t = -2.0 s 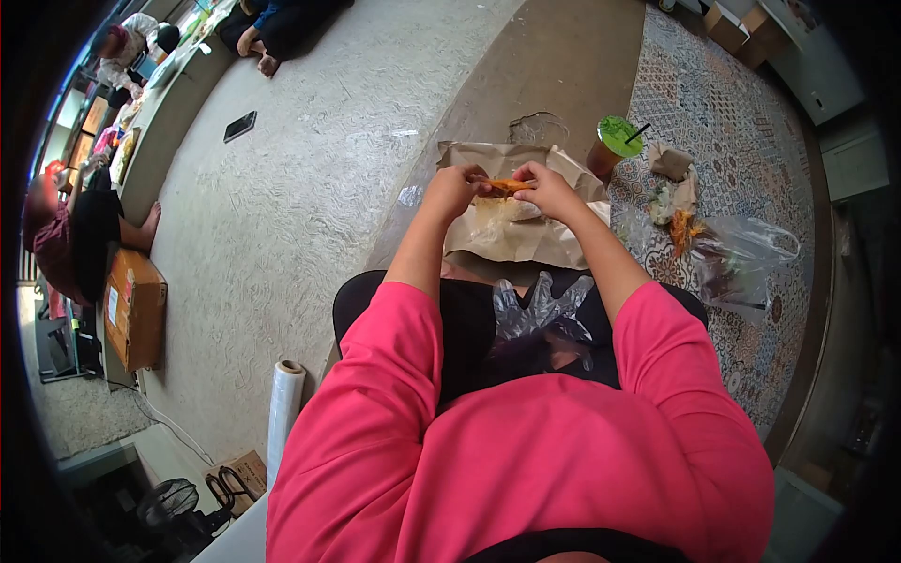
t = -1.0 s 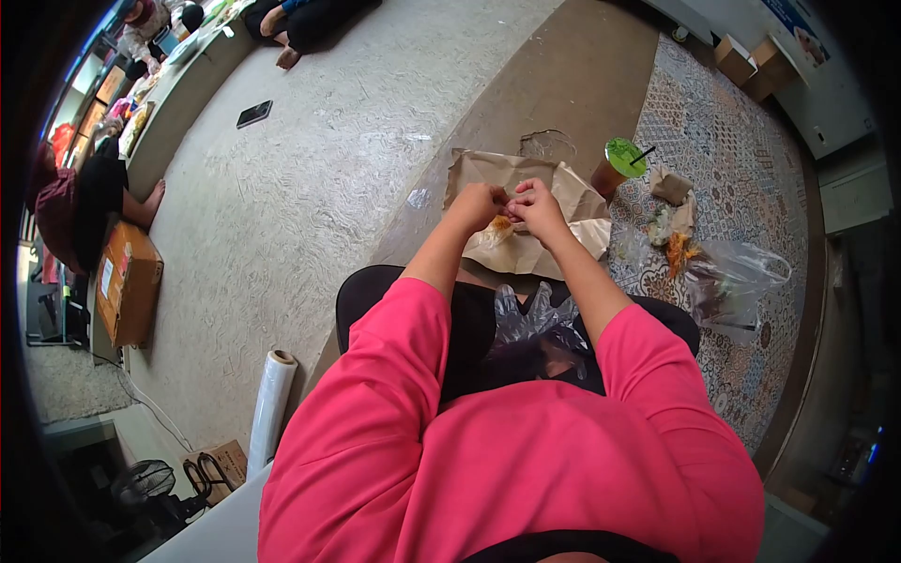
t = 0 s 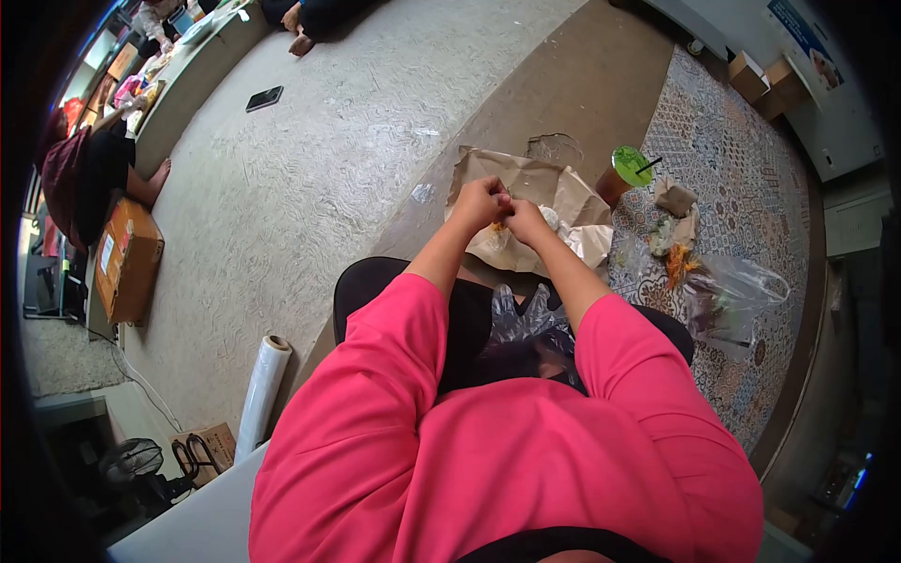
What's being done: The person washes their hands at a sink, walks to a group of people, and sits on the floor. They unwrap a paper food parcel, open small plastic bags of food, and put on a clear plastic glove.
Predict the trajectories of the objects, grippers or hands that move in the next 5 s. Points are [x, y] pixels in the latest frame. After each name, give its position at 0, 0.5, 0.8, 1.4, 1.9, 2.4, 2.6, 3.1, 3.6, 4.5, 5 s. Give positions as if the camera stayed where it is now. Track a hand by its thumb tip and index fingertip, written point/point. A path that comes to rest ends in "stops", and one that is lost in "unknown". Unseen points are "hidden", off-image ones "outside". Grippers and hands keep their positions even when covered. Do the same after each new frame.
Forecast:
small plastic bag with orange sauce: [498, 222] [499, 221] [504, 213] [508, 203] [497, 201] [507, 193] [506, 193] [500, 191] [502, 184] [508, 175] [504, 174]
left hand: [506, 200]/[503, 198] [509, 198]/[504, 199] [506, 193]/[502, 192] [510, 185]/[506, 183] [502, 182]/[496, 180] [511, 173]/[505, 170] [511, 176]/[505, 173] [505, 169]/[500, 166] [507, 165]/[502, 163] [509, 190]/[498, 172] [500, 182]/[500, 177]
right hand: [503, 218]/[498, 214] [504, 213]/[499, 212] [498, 216]/[498, 215] [497, 218]/[497, 216] [479, 220]/[483, 219] [491, 203]/[492, 195] [489, 205]/[488, 193] [484, 200]/[481, 189] [487, 205]/[481, 187] [493, 207]/[492, 200] [502, 211]/[504, 204]

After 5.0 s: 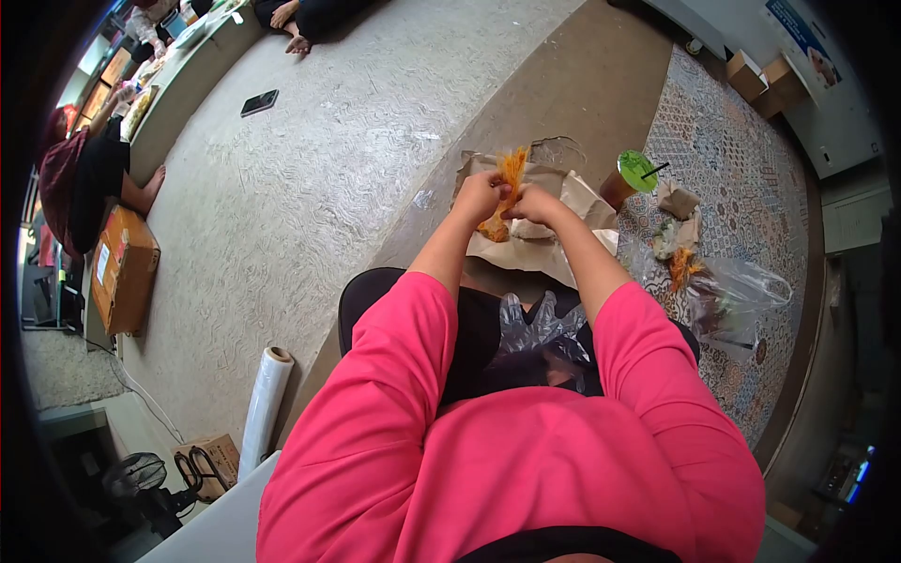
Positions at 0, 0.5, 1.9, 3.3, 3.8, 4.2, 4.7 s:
small plastic bag with orange sauce: [510, 180] [514, 179] [540, 180] [565, 235] [569, 227] [574, 232] [577, 239]
left hand: [507, 189]/[506, 184] [512, 185]/[508, 178] [543, 184]/[542, 176] [557, 212]/[556, 216] [559, 218]/[550, 207] [557, 198]/[573, 222] [575, 238]/[566, 227]
right hand: [507, 218]/[510, 210] [501, 207]/[505, 199] [570, 243]/[560, 245] [614, 216]/[596, 209] [595, 231]/[588, 214] [602, 230]/[594, 220] [595, 243]/[587, 235]

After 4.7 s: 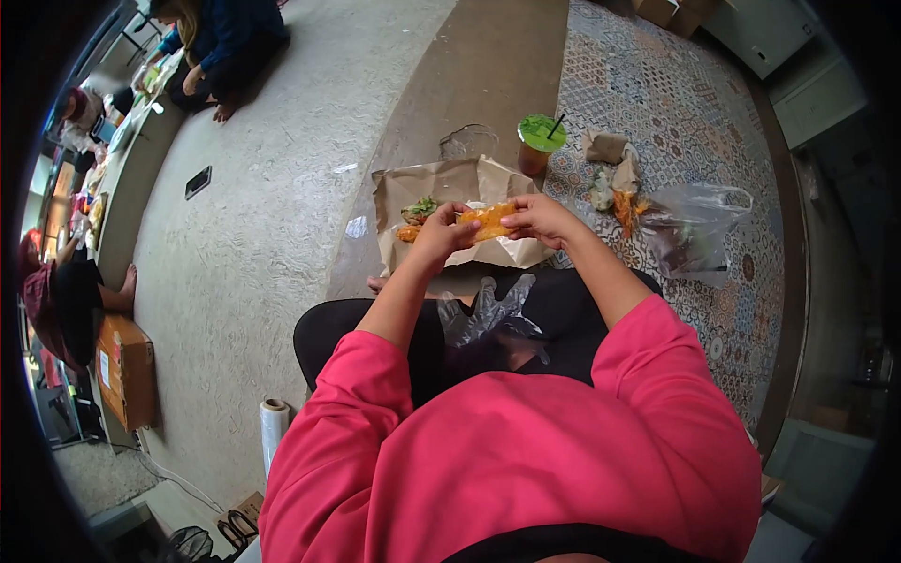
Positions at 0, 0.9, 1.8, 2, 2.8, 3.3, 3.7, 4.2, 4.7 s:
small plastic bag with orange sauce: [489, 221] [577, 225] [585, 222] stops
clear plastic glove: [489, 317] [489, 317] [469, 240] [452, 224] [492, 265] [471, 233] [472, 179] [476, 239] [535, 247]
left hand: [480, 221]/[472, 214] [482, 223]/[473, 211] [463, 269]/[448, 230] [415, 247]/[384, 213] [497, 249]/[485, 239] [472, 199]/[455, 204] [498, 217]/[490, 210] [513, 296]/[511, 288] [501, 402]/[505, 387]
right hand: [504, 219]/[498, 214] [581, 229]/[589, 234] [540, 265]/[521, 236] [522, 243]/[523, 214] [526, 244]/[518, 213] [536, 248]/[525, 239] [490, 237]/[486, 232] [461, 261]/[452, 240] [501, 299]/[511, 211]

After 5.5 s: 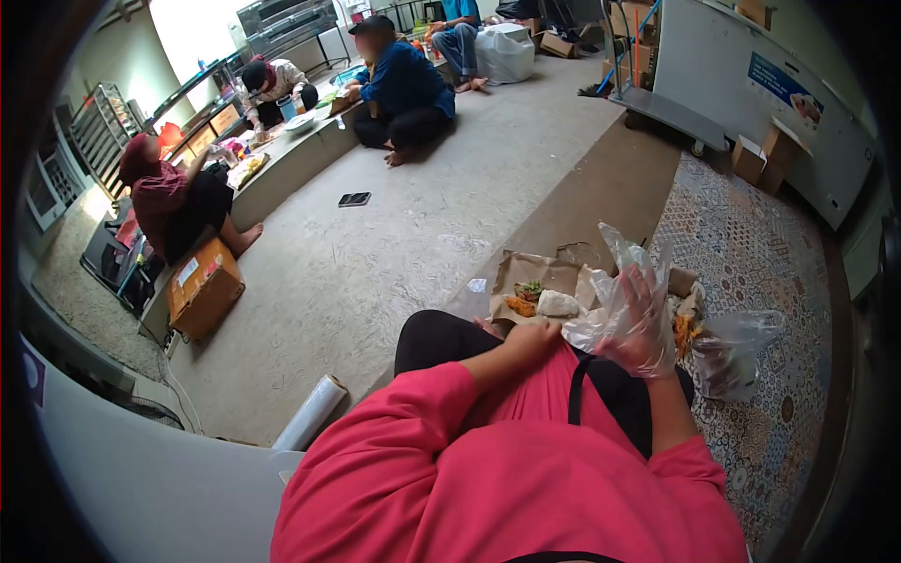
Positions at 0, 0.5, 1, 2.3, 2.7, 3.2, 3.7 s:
clear plastic glove: [629, 310] [629, 334] [605, 297] [630, 333] [630, 308] [606, 252] [596, 232]
left hand: [549, 343]/[549, 335] [570, 335]/[565, 320] [592, 347]/[593, 322] [598, 281]/[597, 275] [601, 245]/[589, 218] [557, 221]/[559, 229] [609, 304]/[601, 276]
right hand: [596, 351]/[626, 274] [594, 354]/[630, 298] [576, 300]/[615, 263] [653, 301]/[593, 313] [679, 297]/[625, 278] [653, 241]/[602, 221] [644, 220]/[604, 197]

